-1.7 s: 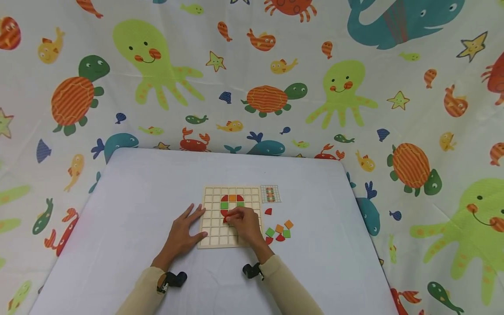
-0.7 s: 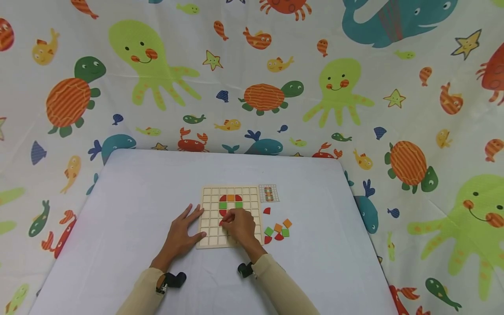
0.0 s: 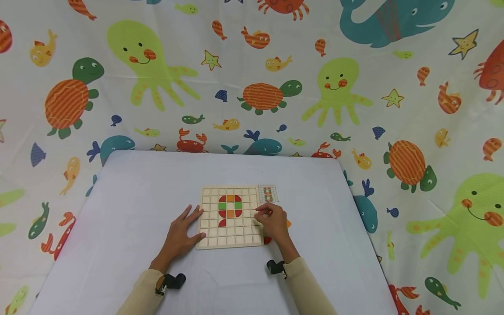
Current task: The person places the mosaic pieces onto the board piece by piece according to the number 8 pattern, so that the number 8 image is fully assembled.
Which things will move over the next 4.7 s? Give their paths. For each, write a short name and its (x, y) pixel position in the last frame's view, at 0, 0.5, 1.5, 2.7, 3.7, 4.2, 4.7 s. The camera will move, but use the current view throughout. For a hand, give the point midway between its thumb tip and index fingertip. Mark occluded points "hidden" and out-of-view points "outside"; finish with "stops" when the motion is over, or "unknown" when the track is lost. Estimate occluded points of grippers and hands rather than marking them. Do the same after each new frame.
orange square tile: (277, 228) (277, 228) hidden (235, 223) (229, 222) stops
right hand: (251, 214) (272, 219) (270, 226) (230, 221) (225, 222) (245, 215) (262, 212)

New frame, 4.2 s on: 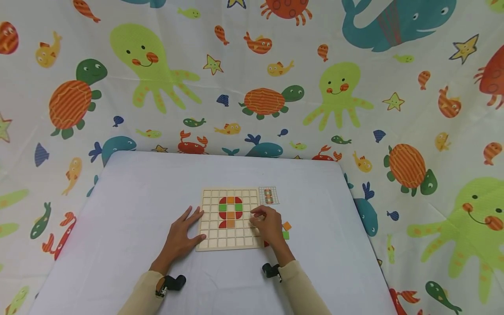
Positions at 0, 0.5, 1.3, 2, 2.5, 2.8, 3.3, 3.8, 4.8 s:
red quarter-circle tile: (267, 213) (267, 213) (268, 213) (260, 216) (243, 220) (240, 223) stops
right hand: (246, 217) (262, 214) (264, 215) (256, 216) (239, 222) (235, 224) (236, 224) (238, 222) (271, 226)

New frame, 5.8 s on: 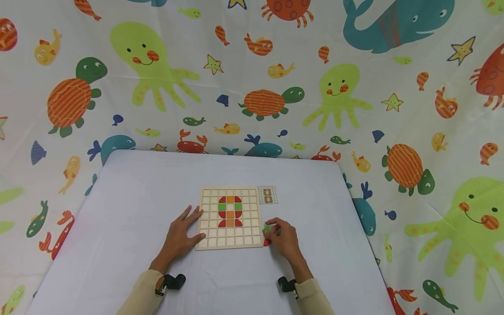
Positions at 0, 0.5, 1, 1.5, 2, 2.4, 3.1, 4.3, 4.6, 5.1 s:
green square tile: (267, 230) (247, 230) (226, 232) (221, 232) stops
green square tile: (284, 234) (284, 234) (284, 234) (284, 234) (284, 234) (284, 234) hidden (283, 235) (278, 231) (252, 230)
right hand: (261, 230) (242, 229) (223, 231) (219, 231) (216, 230) (226, 227) (280, 232) (280, 236) (276, 230) (250, 229)

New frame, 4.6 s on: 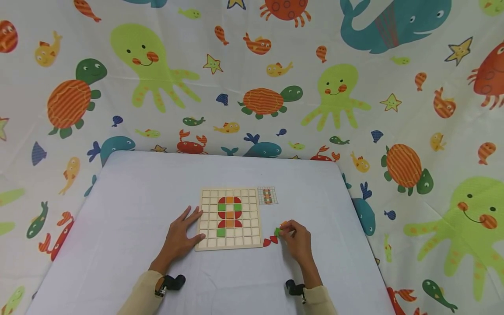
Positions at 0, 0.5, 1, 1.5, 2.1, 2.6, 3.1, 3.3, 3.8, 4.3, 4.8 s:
green square tile: (278, 232) (252, 231) (239, 232) stops
red quarter-circle tile: (274, 240) (274, 240) (274, 240) (274, 240) (274, 239) (273, 238) (275, 240) (273, 239) (238, 239) (223, 241) (221, 241)
right hand: (276, 231) (250, 230) (236, 230) (236, 230) (264, 227) (269, 240) (271, 242) (269, 239) (234, 239) (218, 240) (216, 240)

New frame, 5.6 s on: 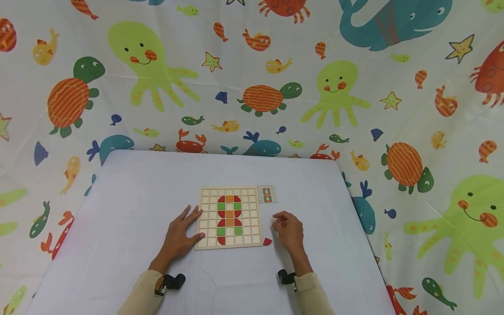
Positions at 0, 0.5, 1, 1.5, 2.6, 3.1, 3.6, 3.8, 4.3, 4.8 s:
orange square tile: (284, 224) (284, 224) (283, 225) (283, 225) (234, 240) (230, 239) stops
right hand: (269, 221) (282, 224) (280, 226) (280, 227) (230, 239) (227, 239) (250, 235) (261, 238) (265, 245) (256, 237)

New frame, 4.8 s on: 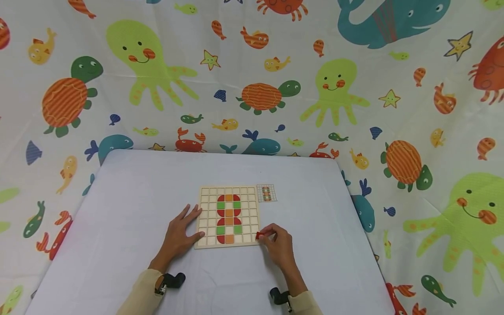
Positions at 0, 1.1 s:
red quarter-circle tile: (259, 235) (237, 238)
right hand: (256, 236) (233, 238)

